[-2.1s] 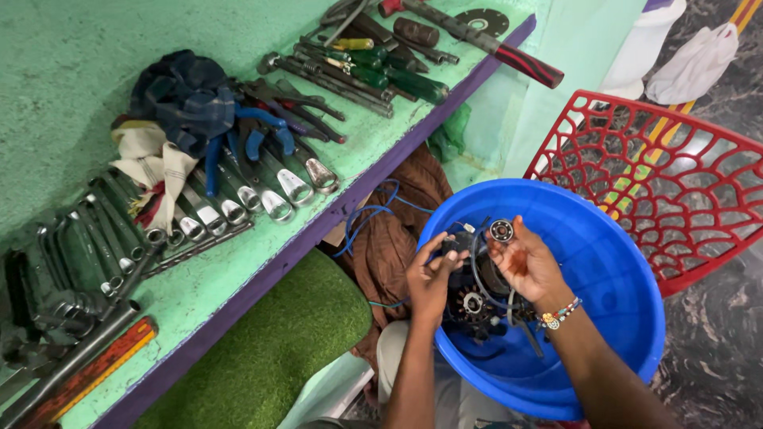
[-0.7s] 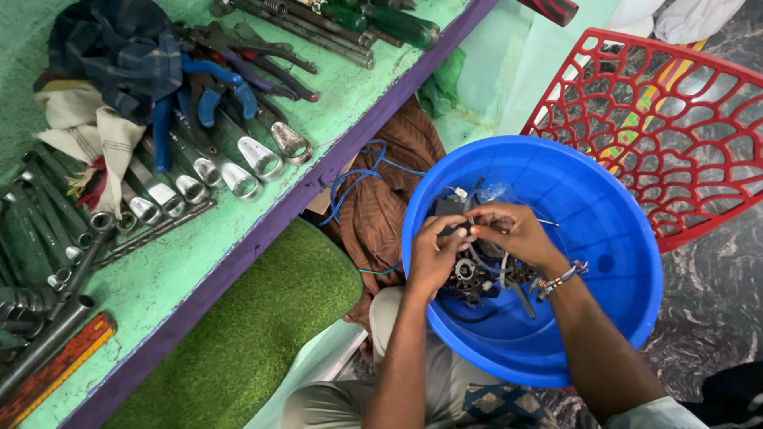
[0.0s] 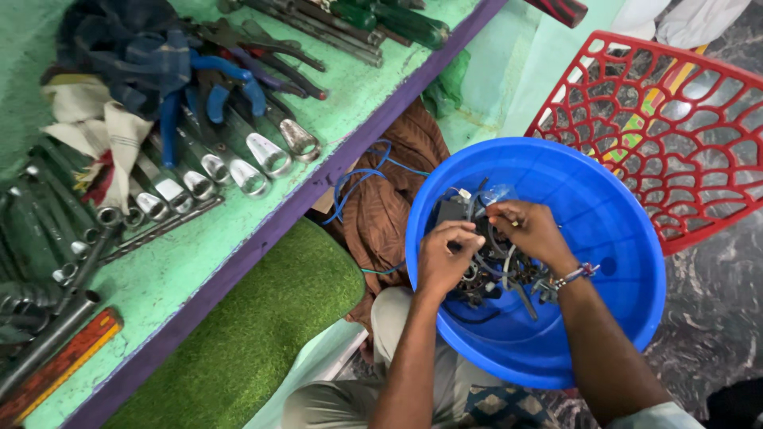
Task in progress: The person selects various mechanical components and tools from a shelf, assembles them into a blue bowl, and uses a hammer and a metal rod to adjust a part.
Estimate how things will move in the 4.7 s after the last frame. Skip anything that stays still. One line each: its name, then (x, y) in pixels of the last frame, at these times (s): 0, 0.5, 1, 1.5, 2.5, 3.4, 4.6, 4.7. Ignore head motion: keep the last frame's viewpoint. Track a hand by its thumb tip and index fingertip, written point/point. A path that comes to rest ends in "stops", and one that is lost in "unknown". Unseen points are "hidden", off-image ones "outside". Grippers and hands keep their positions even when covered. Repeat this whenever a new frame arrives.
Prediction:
left hand: (480, 240)/(476, 240) (476, 219)/(468, 218) (373, 66)/(365, 62) outside outside outside outside outside
right hand: (492, 221)/(491, 212) (496, 211)/(491, 198) (478, 151)/(465, 140) outside outside outside outside outside

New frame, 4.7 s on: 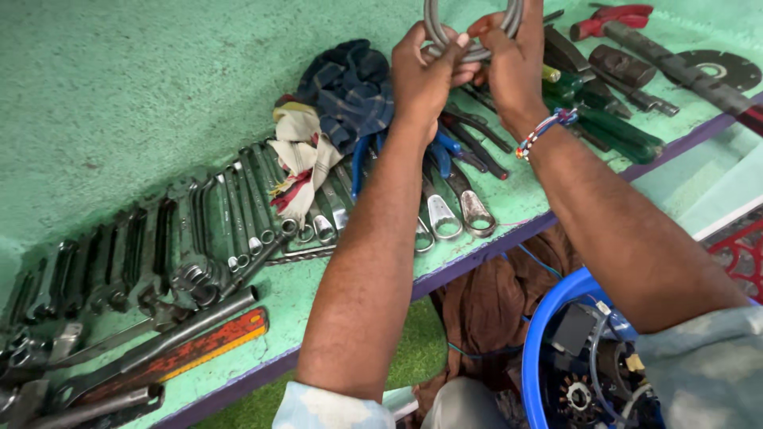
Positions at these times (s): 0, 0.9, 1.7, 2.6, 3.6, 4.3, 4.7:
coiled grey cable: (473, 21) (638, 250) (610, 322) (612, 358) stops
small metal spring: hidden hidden hidden (480, 54) hidden hidden (443, 67)
left hand: (463, 36)/(455, 36) (619, 281)/(606, 276) (587, 338)/(586, 328) (615, 366)/(603, 335) (556, 165)/(559, 151) (431, 72)/(435, 59) (431, 84)/(438, 61)
right hand: (487, 35)/(499, 4) (707, 271)/(701, 213) (654, 340)/(647, 301) (649, 358)/(649, 339) (615, 264)/(600, 224) (475, 93)/(476, 86) (459, 73)/(446, 48)

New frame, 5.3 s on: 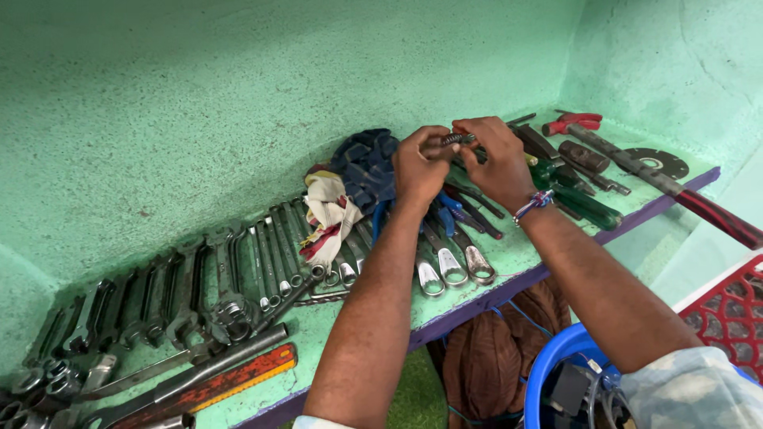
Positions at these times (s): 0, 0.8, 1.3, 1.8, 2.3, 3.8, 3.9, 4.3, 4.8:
small metal spring: (455, 139) (451, 133) (602, 244) hidden hidden hidden hidden hidden hidden
red-headed claw hammer: (653, 178) (653, 178) (653, 178) (653, 178) (653, 178) (653, 178) (653, 178) (638, 173) (672, 167)
left hand: (455, 151)/(447, 133) (450, 142)/(451, 124) (574, 245)/(568, 228) (605, 397)/(595, 373) (593, 409)/(592, 387) (622, 273)/(614, 266) (623, 245)/(616, 237) (612, 222)/(601, 216) (639, 254)/(624, 254)
right hand: (461, 149)/(459, 122) (461, 142)/(460, 125) (599, 252)/(605, 233) (649, 388)/(640, 384) (635, 398)/(626, 381) (699, 302)/(690, 278) (691, 265)/(696, 237) (671, 222)/(693, 230) (671, 246)/(683, 260)

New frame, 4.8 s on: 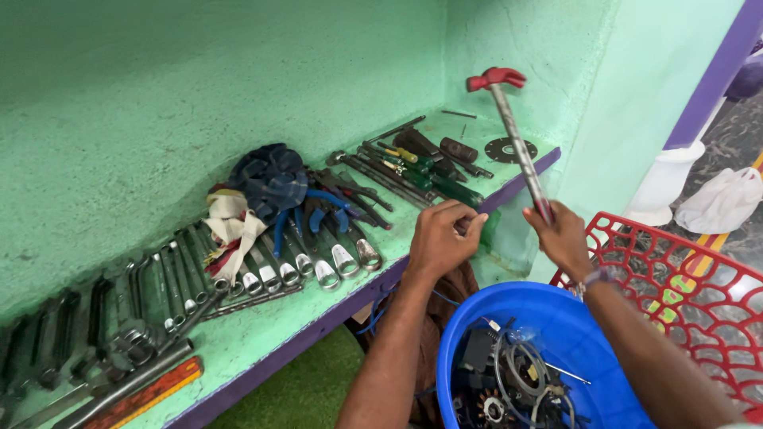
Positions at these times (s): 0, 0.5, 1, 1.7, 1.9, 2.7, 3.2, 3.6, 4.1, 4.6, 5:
red-headed claw hammer: (520, 150) (543, 331) (534, 378) (547, 371) (552, 378) (606, 329) (554, 349) (546, 348) stops
left hand: (484, 218)/(475, 220) (498, 279)/(483, 251) (487, 304)/(496, 294) (479, 309)/(489, 305) (521, 342)/(509, 329) outside/(549, 409) outside/(535, 427) (527, 424)/(517, 398) (518, 341)/(515, 315) (463, 185)/(454, 176) (445, 178)/(443, 165)
right hand: (524, 212)/(536, 221) (566, 392)/(575, 385) outside outside/(611, 419) outside/(597, 427) (670, 337)/(648, 322) (532, 313)/(535, 314) (547, 284)/(538, 277) (517, 311)/(506, 303) (485, 180)/(482, 162) (453, 158)/(469, 153)

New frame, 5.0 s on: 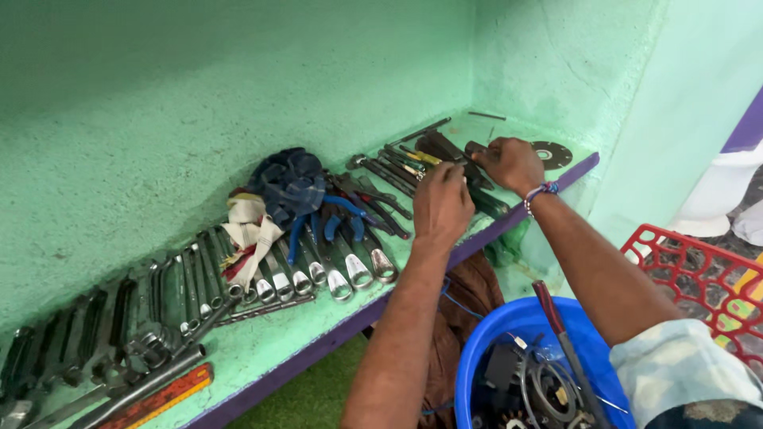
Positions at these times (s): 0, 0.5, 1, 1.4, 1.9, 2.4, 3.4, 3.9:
dark iron sledgehammer head: (480, 153) (479, 154) (505, 136) (486, 159) (478, 168) (503, 201) (556, 354) (560, 377)
left hand: (462, 180)/(460, 166) (462, 186)/(459, 163) (478, 183)/(464, 156) (484, 175)/(456, 143) (475, 178)/(465, 156) (484, 219)/(488, 180) (545, 386)/(543, 364) (561, 426)/(551, 388)
right hand: (472, 157)/(489, 152) (478, 155)/(491, 147) (529, 121)/(516, 140) (510, 134)/(497, 160) (503, 141)/(492, 163) (516, 205)/(508, 187) (548, 363)/(549, 325) (557, 370)/(554, 351)

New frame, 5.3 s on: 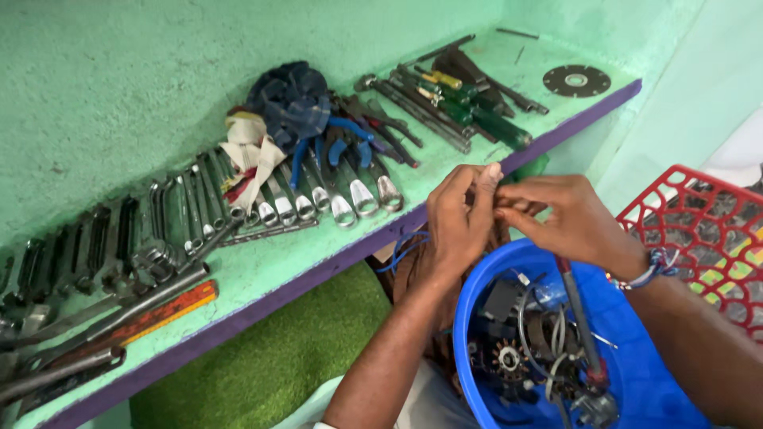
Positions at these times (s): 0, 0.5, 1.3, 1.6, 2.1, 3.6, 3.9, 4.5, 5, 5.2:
round metal cutting disc: (576, 81) (576, 81) (576, 106) (551, 99) (513, 125) hidden hidden hidden (534, 303) (534, 303)
left hand: (496, 169)/(492, 181) (482, 110)/(479, 96) (495, 129)/(491, 126) (493, 128)/(485, 115) (487, 132)/(479, 95) (520, 297)/(517, 287) (520, 296)/(519, 290) (519, 302)/(519, 278) (505, 207)/(526, 187) (484, 109)/(499, 96)
right hand: (503, 213)/(496, 190) (580, 136)/(565, 85) (591, 126)/(573, 114) (578, 105)/(587, 87) (532, 136)/(550, 92) (554, 292)/(556, 279) (555, 294)/(556, 281) (542, 294)/(540, 286) (528, 206)/(527, 186) (503, 131)/(503, 98)

